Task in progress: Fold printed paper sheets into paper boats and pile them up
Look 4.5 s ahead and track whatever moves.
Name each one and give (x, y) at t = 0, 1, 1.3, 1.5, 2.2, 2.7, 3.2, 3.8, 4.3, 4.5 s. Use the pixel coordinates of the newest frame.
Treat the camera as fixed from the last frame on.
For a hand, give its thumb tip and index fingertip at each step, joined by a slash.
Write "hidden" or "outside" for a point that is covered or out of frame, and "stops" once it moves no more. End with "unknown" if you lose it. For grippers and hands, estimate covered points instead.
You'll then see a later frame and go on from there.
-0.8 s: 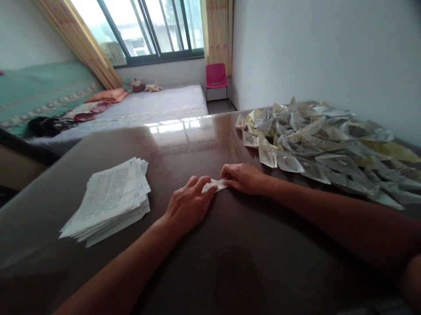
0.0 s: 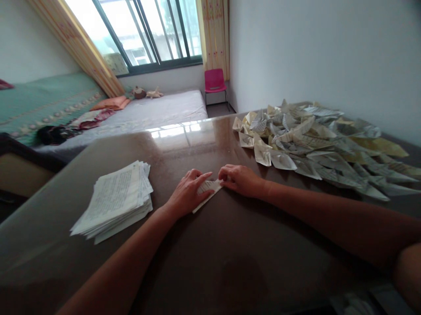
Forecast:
printed paper being folded into a boat: (208, 192) (205, 188) (204, 186) (204, 186) (210, 161) (211, 185) (218, 206) (219, 212) (220, 213) (216, 211)
left hand: (212, 191)/(213, 174) (208, 186)/(207, 171) (206, 184)/(205, 170) (206, 185)/(205, 170) (194, 172)/(189, 167) (205, 181)/(205, 187) (214, 197)/(217, 201) (218, 202)/(217, 208) (219, 204)/(214, 212) (219, 202)/(215, 208)
right hand: (222, 184)/(221, 181) (218, 181)/(217, 180) (218, 178)/(215, 176) (218, 179)/(214, 178) (221, 172)/(224, 179) (222, 196)/(220, 199) (215, 182)/(216, 189) (214, 191)/(212, 192) (219, 194)/(218, 192) (218, 192)/(222, 190)

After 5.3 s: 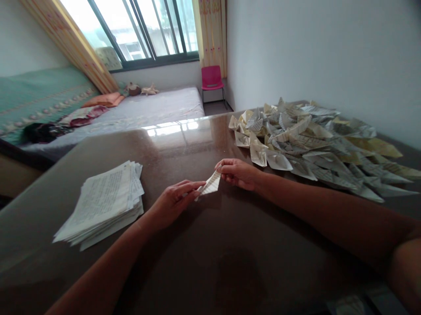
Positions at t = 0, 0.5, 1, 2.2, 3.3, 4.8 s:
printed paper being folded into a boat: (210, 185) (204, 177) (198, 171) (198, 175) (194, 171) (196, 173)
left hand: (200, 193)/(207, 184) (192, 187)/(196, 186) (193, 180)/(189, 192) (187, 183)/(186, 193) (186, 179)/(188, 187) (187, 180)/(187, 191)
right hand: (215, 171)/(218, 170) (214, 168)/(215, 171) (214, 166)/(207, 165) (217, 170)/(213, 179) (211, 167)/(208, 163) (211, 168)/(211, 169)

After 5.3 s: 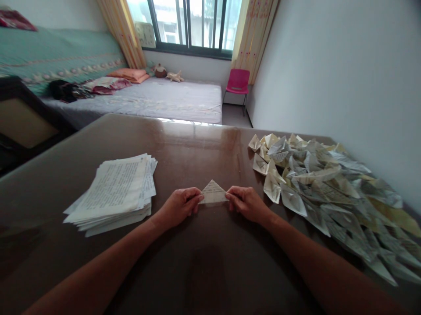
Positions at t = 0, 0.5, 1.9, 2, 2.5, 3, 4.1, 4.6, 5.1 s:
printed paper being folded into a boat: (212, 193) (214, 193) (218, 195) (218, 196) (217, 198) (218, 198) (212, 202) stops
left hand: (205, 197)/(201, 206) (206, 200)/(207, 188) (204, 195)/(207, 197) (204, 196)/(207, 196) (207, 203)/(210, 200) (215, 210)/(214, 187) (202, 205)/(207, 202) (207, 213)/(212, 208) (204, 210)/(209, 207)
right hand: (227, 196)/(229, 206) (228, 193)/(235, 204) (230, 190)/(232, 195) (227, 194)/(225, 188) (222, 208)/(216, 196) (221, 201)/(215, 191) (226, 205)/(217, 202) (224, 204)/(216, 198) (216, 225)/(208, 196)

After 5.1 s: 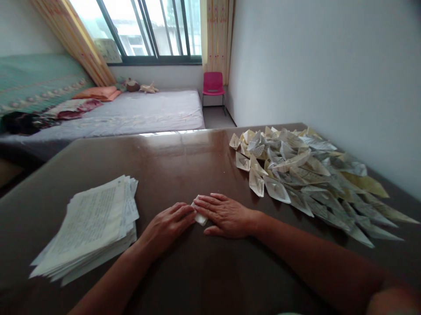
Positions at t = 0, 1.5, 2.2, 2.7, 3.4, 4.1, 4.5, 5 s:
printed paper being folded into a boat: (201, 214) (201, 211) (200, 211) (198, 222) (197, 202) (199, 209) (199, 205) (200, 205)
left hand: (192, 223)/(197, 218) (191, 216)/(198, 206) (187, 223)/(190, 215) (192, 215)/(192, 212) (190, 209)/(188, 209) (193, 220)/(199, 218) (191, 208)/(194, 199) (191, 215)/(201, 205)
right hand: (206, 235)/(194, 208) (204, 201)/(205, 200) (218, 213)/(209, 206) (204, 214)/(205, 211) (199, 213)/(201, 203) (208, 214)/(207, 214) (207, 204)/(207, 203) (205, 203)/(205, 202)

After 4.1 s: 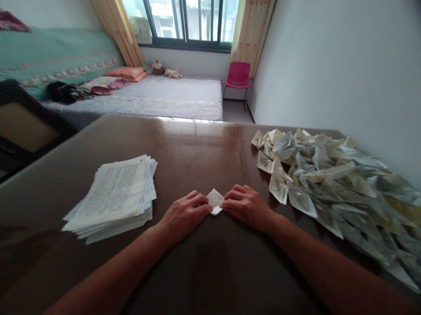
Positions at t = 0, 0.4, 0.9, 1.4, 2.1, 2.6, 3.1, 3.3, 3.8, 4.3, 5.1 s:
left hand: (209, 211)/(214, 210) (207, 198)/(211, 190) (206, 205)/(217, 198) (196, 213)/(209, 202) (203, 202)/(213, 196) (205, 200)/(212, 191) (213, 208)/(220, 193) (211, 208)/(220, 191) (212, 210)/(222, 188) (206, 205)/(215, 187) (208, 213)/(215, 206)
right hand: (224, 209)/(222, 208) (223, 197)/(223, 196) (222, 197)/(221, 196) (235, 211)/(224, 199) (222, 207)/(223, 203) (219, 212)/(210, 194) (215, 214)/(211, 198) (216, 212)/(211, 200) (219, 207)/(214, 196) (221, 204)/(218, 192) (227, 208)/(218, 204)

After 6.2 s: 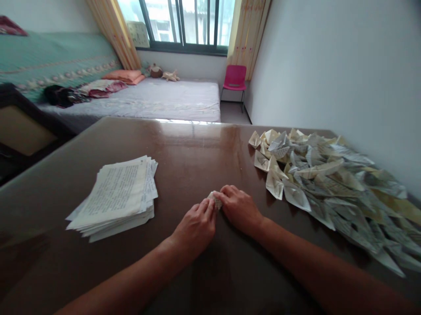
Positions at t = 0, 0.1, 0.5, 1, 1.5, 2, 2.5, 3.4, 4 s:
printed paper being folded into a boat: (215, 199) (216, 200) (215, 203) (214, 205) (212, 204) (214, 185) (211, 191) (219, 203) (217, 203)
left hand: (211, 218)/(219, 207) (211, 216)/(219, 210) (211, 205)/(211, 197) (212, 201)/(216, 199) (209, 200)/(210, 201) (193, 185)/(195, 183) (204, 199)/(206, 200) (210, 210)/(216, 208) (211, 206)/(212, 209)
right hand: (220, 204)/(214, 194) (218, 202)/(215, 190) (217, 203)/(218, 196) (219, 202)/(217, 205) (221, 200)/(218, 202) (232, 181)/(234, 182) (230, 190)/(228, 181) (220, 205)/(218, 200) (222, 205)/(222, 205)

